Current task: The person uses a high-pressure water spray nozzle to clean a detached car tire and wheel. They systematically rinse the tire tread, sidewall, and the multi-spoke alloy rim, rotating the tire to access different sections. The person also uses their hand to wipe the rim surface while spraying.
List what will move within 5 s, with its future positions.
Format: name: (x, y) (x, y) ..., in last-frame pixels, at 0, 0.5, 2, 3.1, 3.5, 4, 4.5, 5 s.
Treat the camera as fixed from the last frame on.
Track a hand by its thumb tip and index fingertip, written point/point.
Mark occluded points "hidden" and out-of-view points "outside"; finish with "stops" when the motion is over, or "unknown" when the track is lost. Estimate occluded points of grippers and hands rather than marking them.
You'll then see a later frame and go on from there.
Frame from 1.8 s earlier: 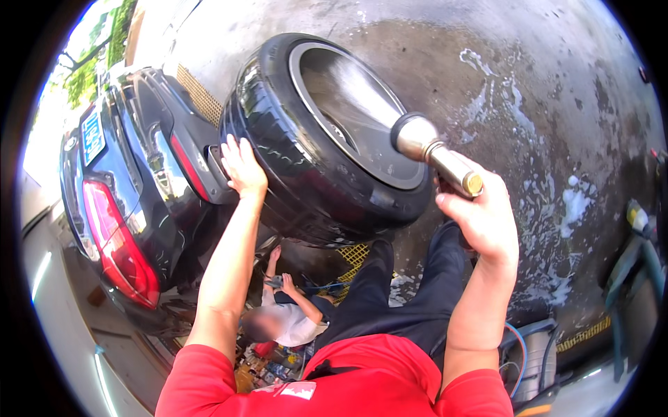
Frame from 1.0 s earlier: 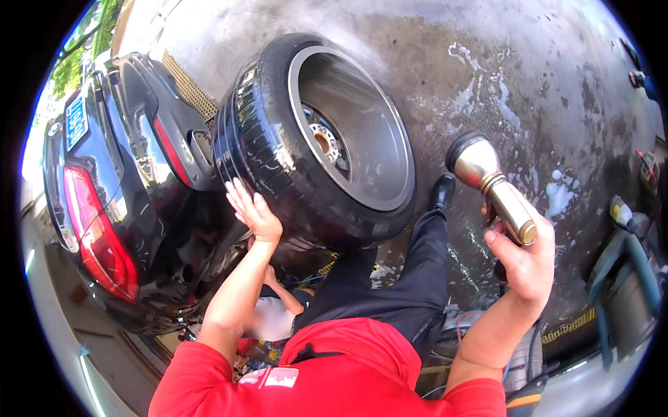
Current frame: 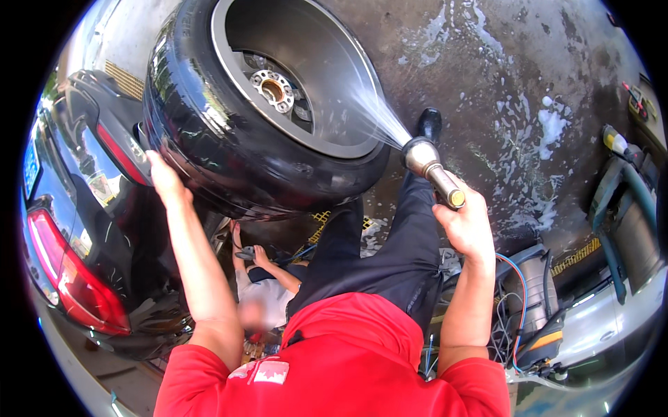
black tire on silver BMW alloy wheel: (266, 99) (275, 81) (323, 123) (361, 157) (392, 131) (407, 149) (403, 139) (391, 142)
metal water spray nozzle: (432, 170) (394, 124) (459, 201) (515, 227) (534, 264) (515, 218) (484, 214) (418, 229)
left hand: (149, 153)/(164, 149) (134, 124)/(150, 119) (256, 91)/(193, 82) (341, 232)/(339, 213) (397, 218)/(398, 206) (399, 215)/(409, 202) (403, 223)/(413, 208) (333, 199)/(330, 201)
right hand: (441, 208)/(436, 173) (405, 160)/(402, 135) (444, 214)/(464, 195) (499, 248)/(521, 222) (513, 279)/(536, 260) (498, 234)/(521, 217) (475, 235)/(490, 209) (431, 247)/(422, 224)

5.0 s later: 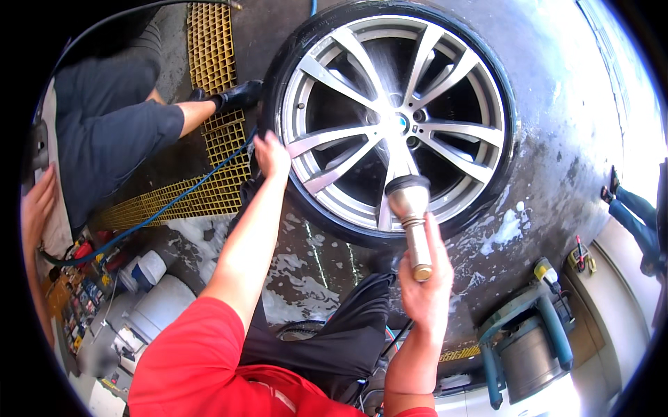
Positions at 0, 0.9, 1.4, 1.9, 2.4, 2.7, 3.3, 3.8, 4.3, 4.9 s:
metal water spray nozzle: (413, 223) (484, 162) (323, 222) (342, 233) (328, 231) (330, 236) (347, 223) (343, 219) (330, 204) (328, 202)
left hand: (269, 133)/(259, 137) (288, 103)/(262, 103) (291, 103)/(264, 102) (290, 102)/(263, 101) (288, 99)/(260, 101) (299, 103)/(262, 94) (306, 109)/(265, 94) (298, 105)/(266, 94) (303, 106)/(268, 95) (303, 106)/(268, 95)
right hand: (411, 262)/(430, 218) (458, 205)/(495, 161) (338, 261)/(337, 208) (347, 272)/(354, 223) (333, 265)/(340, 225) (333, 265)/(342, 228) (348, 254)/(360, 217) (343, 253)/(355, 214) (333, 242)/(345, 195) (333, 243)/(344, 191)

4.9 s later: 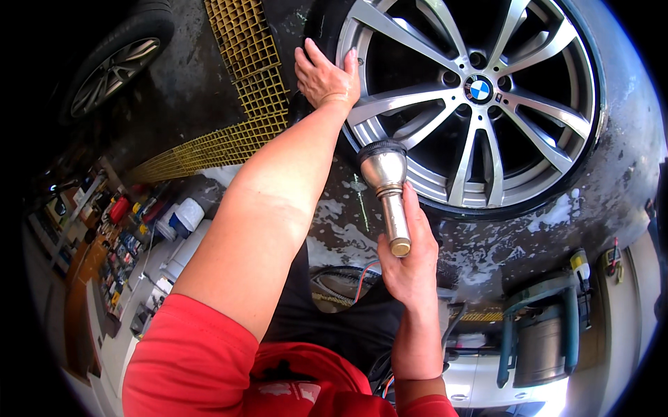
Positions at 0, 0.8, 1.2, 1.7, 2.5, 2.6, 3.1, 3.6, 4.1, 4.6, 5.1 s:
metal water spray nozzle: (389, 193) (383, 193) (378, 194) (376, 194) (380, 188) (382, 181) (429, 169) (402, 157) (417, 155) (393, 150) (385, 120)
right hand: (391, 241)/(411, 183) (386, 239)/(404, 185) (380, 238)/(396, 186) (376, 238)/(396, 185) (381, 232)/(398, 180) (387, 225)/(399, 172) (403, 206)/(442, 174) (383, 190)/(412, 158) (403, 192)/(422, 160) (376, 185)/(389, 159) (364, 157)/(377, 133)

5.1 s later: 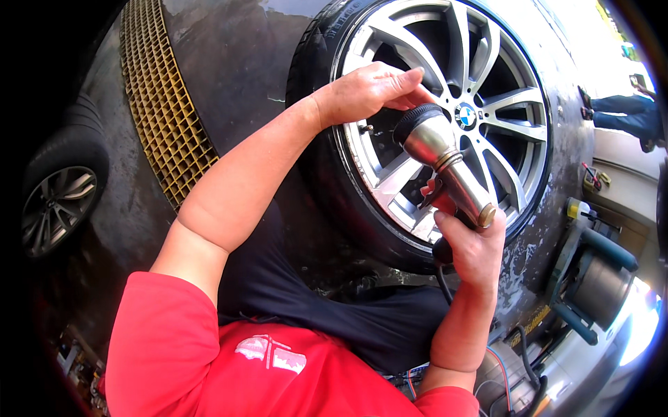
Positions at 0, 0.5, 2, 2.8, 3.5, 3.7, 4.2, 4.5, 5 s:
metal water spray nozzle: (447, 162) (438, 157) (470, 175) (468, 173) stops
left hand: (422, 72)/(430, 106) (412, 71)/(422, 103) (344, 47)/(321, 19) stops
right hand: (442, 216)/(442, 181) (433, 214)/(430, 176) (474, 213)/(477, 179) (468, 210)/(475, 179) stops

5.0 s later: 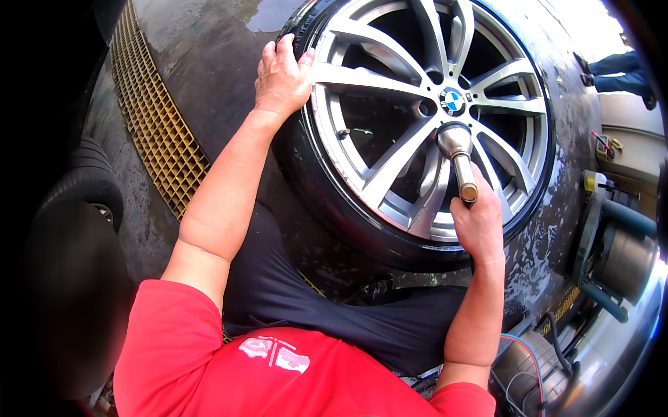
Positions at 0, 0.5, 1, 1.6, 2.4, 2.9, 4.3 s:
metal water spray nozzle: (459, 158) (456, 157) (528, 164) (552, 197) stops
right hand: (465, 198)/(465, 162) (464, 196)/(462, 160) (518, 197)/(520, 183) (538, 219)/(539, 207) stops

